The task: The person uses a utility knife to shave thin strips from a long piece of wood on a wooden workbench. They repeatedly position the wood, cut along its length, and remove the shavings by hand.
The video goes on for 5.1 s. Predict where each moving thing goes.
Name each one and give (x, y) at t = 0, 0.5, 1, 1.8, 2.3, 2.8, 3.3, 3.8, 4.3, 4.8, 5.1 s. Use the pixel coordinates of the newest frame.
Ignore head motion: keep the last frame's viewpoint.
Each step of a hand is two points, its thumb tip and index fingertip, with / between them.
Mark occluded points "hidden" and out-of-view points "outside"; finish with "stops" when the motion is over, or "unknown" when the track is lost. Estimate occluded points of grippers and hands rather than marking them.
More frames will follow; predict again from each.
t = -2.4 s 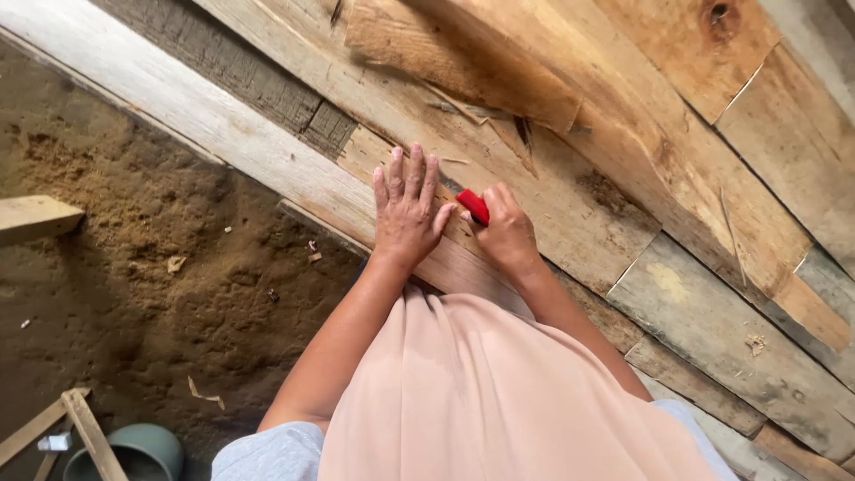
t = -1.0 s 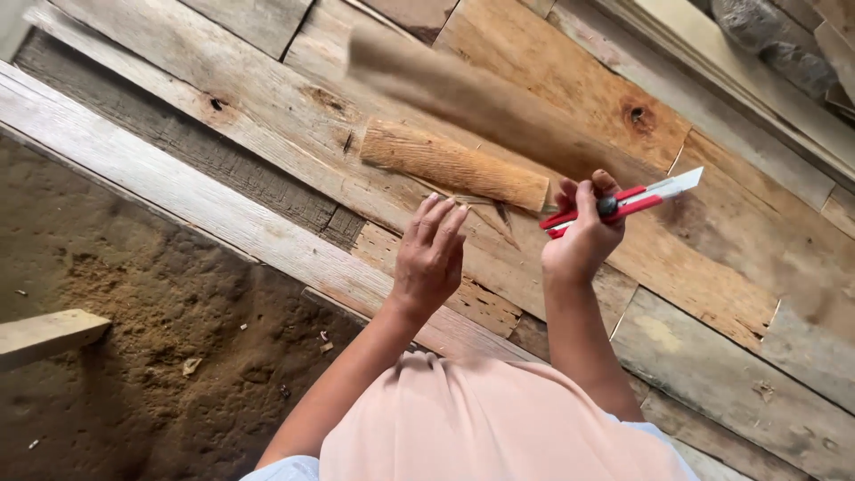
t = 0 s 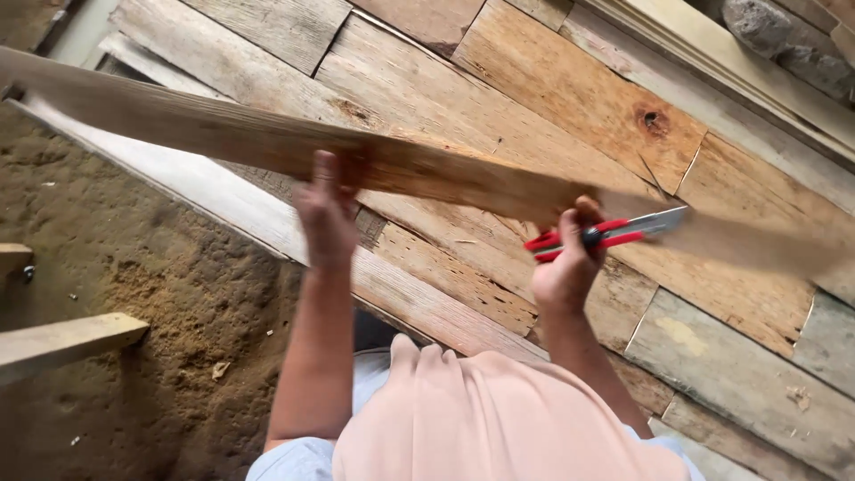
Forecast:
red utility knife: (604, 234) (403, 191) (371, 167) (295, 224) (309, 221) (317, 215) (324, 217) (323, 210) (247, 164) (213, 150) (223, 134)
long brown wood strip: (414, 171) (178, 70) (121, 73) (168, 121) (173, 122) (158, 114) (135, 95) (133, 90) (112, 78) (92, 65) (85, 62)
left hand: (321, 159)/(324, 173) (196, 83)/(192, 98) (184, 108)/(151, 97) (173, 138)/(142, 135) (187, 138)/(158, 135) (180, 136)/(172, 136) (173, 123)/(173, 134) (225, 147)/(220, 145) (223, 148)/(212, 143) (178, 124)/(178, 122) (124, 83)/(112, 81)
right hand: (569, 207)/(584, 203) (373, 188)/(375, 169) (343, 187)/(361, 169) (319, 242)/(304, 203) (332, 241)/(318, 204) (336, 244)/(329, 210) (336, 248)/(334, 216) (330, 239)/(334, 222) (252, 180)/(245, 152) (237, 177)/(229, 147) (224, 155)/(230, 144)

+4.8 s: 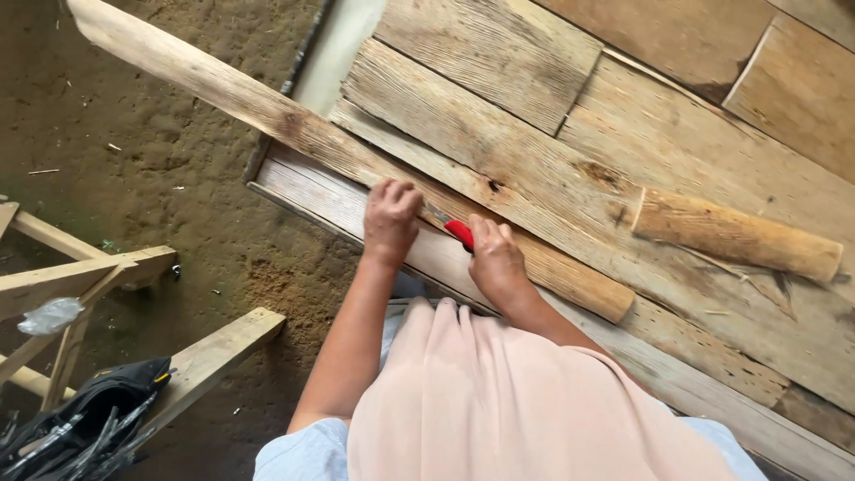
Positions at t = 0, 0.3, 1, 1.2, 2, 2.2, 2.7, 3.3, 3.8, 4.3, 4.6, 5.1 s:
red utility knife: (457, 230) (463, 211) (350, 159) (352, 155) (297, 139) (295, 138) (300, 143) (292, 136) (289, 157) (277, 161) (289, 135) (291, 134)
long brown wood strip: (341, 152) (323, 143) (321, 140) (316, 138) (300, 124) stops
left hand: (417, 202)/(421, 203) (373, 169)/(366, 170) (297, 125)/(296, 118) (307, 130)/(298, 122) (284, 135)/(296, 114) stops
right hand: (484, 259)/(473, 226) (475, 239)/(472, 222) (360, 187)/(357, 156) (358, 183)/(357, 158) (280, 149)/(314, 124) (279, 147)/(313, 123) (285, 152)/(317, 127) (277, 148)/(311, 122) (265, 174)/(303, 152) (259, 170)/(300, 147) (274, 146)/(308, 119) (278, 145)/(309, 115)

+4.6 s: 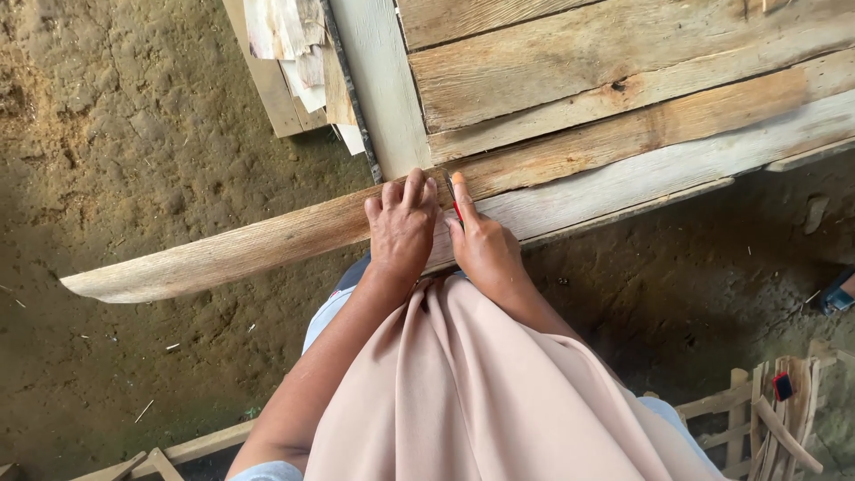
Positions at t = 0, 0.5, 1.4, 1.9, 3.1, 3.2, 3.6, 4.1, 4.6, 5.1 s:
red utility knife: (454, 204) (451, 202) (456, 222) (456, 179) (446, 166) (446, 168) (447, 177) (448, 182) (478, 178) (567, 157)
long brown wood strip: (441, 187) (438, 188) (442, 185) (440, 184) (619, 134) (620, 136) (623, 134) (623, 134) (623, 134) (614, 133)
tapered wood piece with a dark knot: hidden hidden hidden hidden (243, 284) (228, 284) (216, 285) (209, 123) outside outside
left hand: (435, 216)/(429, 184) (435, 215)/(430, 184) (435, 213)/(429, 183) (440, 215)/(432, 185) (349, 245)/(345, 245) (348, 240)/(341, 243) (333, 239)/(324, 240) (352, 121)/(347, 141) (425, 136)/(441, 117) (469, 202)/(488, 173)
right hand: (450, 225)/(457, 176) (446, 221)/(451, 171) (457, 258)/(460, 214) (454, 195)/(459, 180) (450, 190)/(454, 171) (450, 192)/(454, 171) (449, 197)/(450, 173) (458, 206)/(460, 187) (473, 204)/(478, 179) (560, 175)/(572, 158)

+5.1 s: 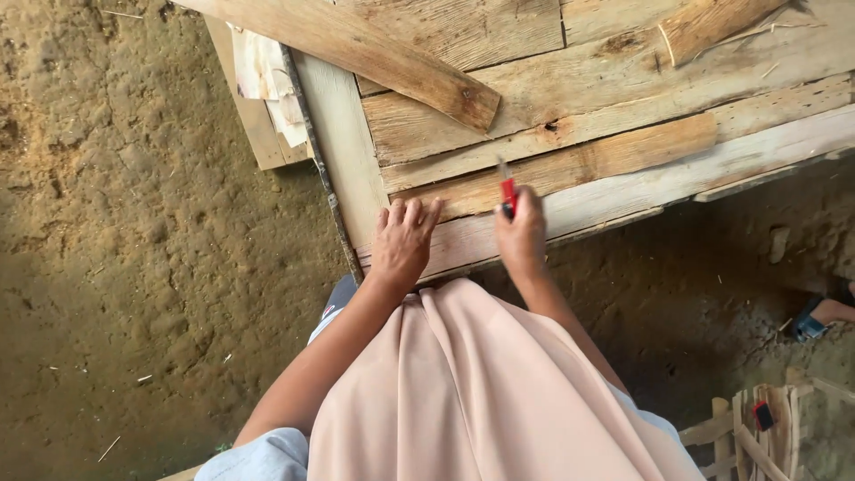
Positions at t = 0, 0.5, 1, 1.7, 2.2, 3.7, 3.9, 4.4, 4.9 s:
red utility knife: (508, 191) (509, 185) (563, 174) (656, 154) (620, 186) (612, 94) (552, 157) (580, 148) (450, 204)
long brown wood strip: (554, 171) (560, 172) (541, 170) (539, 176) (552, 169) (526, 71) (503, 174) (526, 198) (510, 197)
left hand: (421, 231)/(438, 205) (446, 220)/(450, 201) (519, 201)/(523, 184) (542, 201)/(538, 171) (564, 196)/(563, 200) (463, 188)/(446, 165) (462, 227)/(462, 228) (531, 214)/(477, 213) (534, 216)/(462, 213)
right hand: (503, 207)/(512, 192) (521, 201)/(522, 191) (577, 190)/(578, 176) (644, 157)/(657, 148) (589, 183)/(596, 189) (579, 125)/(586, 90) (548, 178)/(530, 161) (592, 177)/(576, 152) (469, 222)/(446, 195)

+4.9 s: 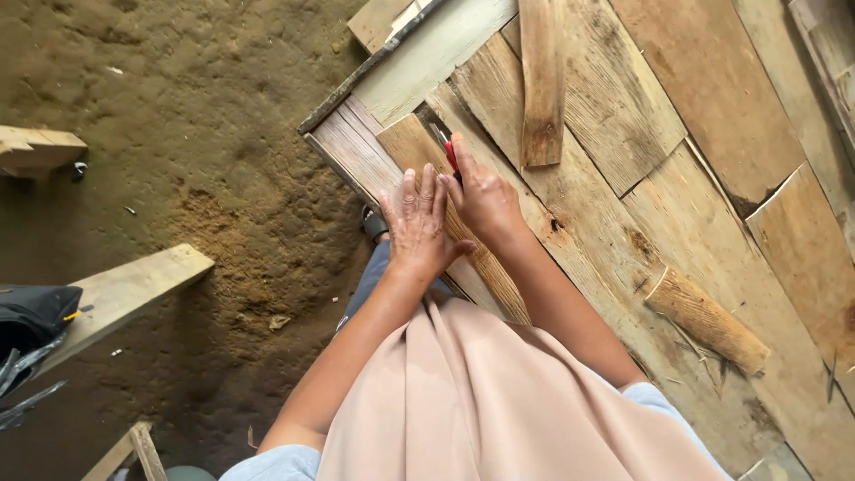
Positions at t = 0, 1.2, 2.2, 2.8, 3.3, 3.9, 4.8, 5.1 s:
red utility knife: (450, 151) (459, 170) (447, 159) (460, 181) (472, 191) (458, 167) (482, 200) (487, 205)
long brown wood strip: (468, 234) (471, 231) (470, 227) (468, 231) (466, 220) (461, 209) (467, 215) (468, 215)
left hand: (473, 251)/(441, 179) (474, 246)/(441, 175) (474, 246)/(440, 174) (474, 246)/(441, 173) (473, 247)/(443, 169) (472, 236)/(443, 170) (482, 234)/(445, 167) (483, 236)/(443, 172)
right hand: (443, 179)/(455, 145) (459, 194)/(467, 158) (449, 181)/(448, 143) (460, 205)/(459, 165) (473, 215)/(474, 177) (464, 199)/(462, 160) (485, 236)/(487, 187) (492, 245)/(492, 195)

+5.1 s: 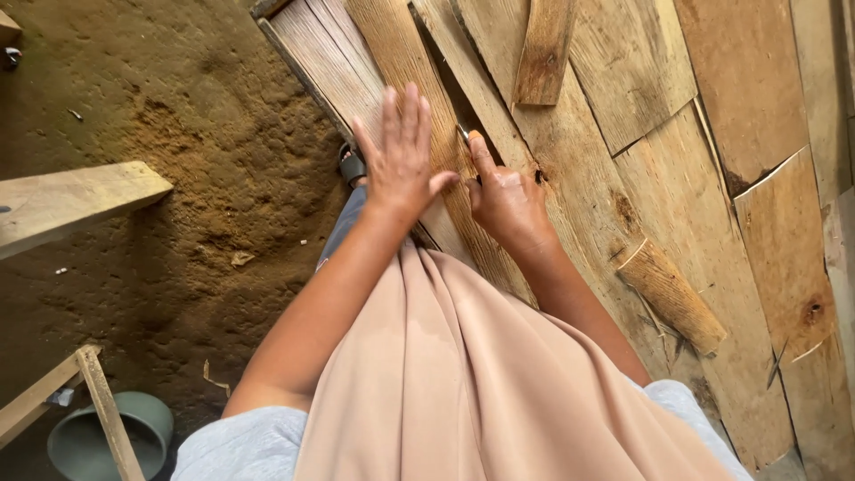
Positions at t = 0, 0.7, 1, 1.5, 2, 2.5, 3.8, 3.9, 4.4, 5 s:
red utility knife: (468, 143) (473, 157) (501, 200) (643, 262) (643, 264) (644, 265) (442, 214) (447, 214) (554, 179) (467, 135)
long brown wood strip: (445, 154) (452, 173) (458, 177) (466, 178) (466, 178) (466, 178) (463, 204) (466, 205) (438, 161) (428, 147)
short orange-brown wood strip: (672, 295) (672, 295) (672, 295) (693, 308) (691, 313) (665, 317) (444, 135) (441, 128) (559, 99) (559, 116)
left hand: (459, 180)/(423, 97) (467, 209)/(442, 135) (470, 211)/(448, 135) (572, 284)/(602, 271) (639, 289)/(631, 256) (585, 262)/(586, 237) (407, 87)/(402, 44) (405, 89)/(396, 42) (443, 131)/(411, 57) (438, 130)/(426, 60)
right hand: (467, 189)/(474, 131) (474, 194)/(480, 150) (493, 225)/(503, 200) (630, 291)/(649, 278) (628, 284)/(659, 273) (625, 288)/(642, 274) (456, 244)/(477, 218) (458, 239)/(480, 216) (538, 192)/(563, 189) (458, 160)/(478, 141)

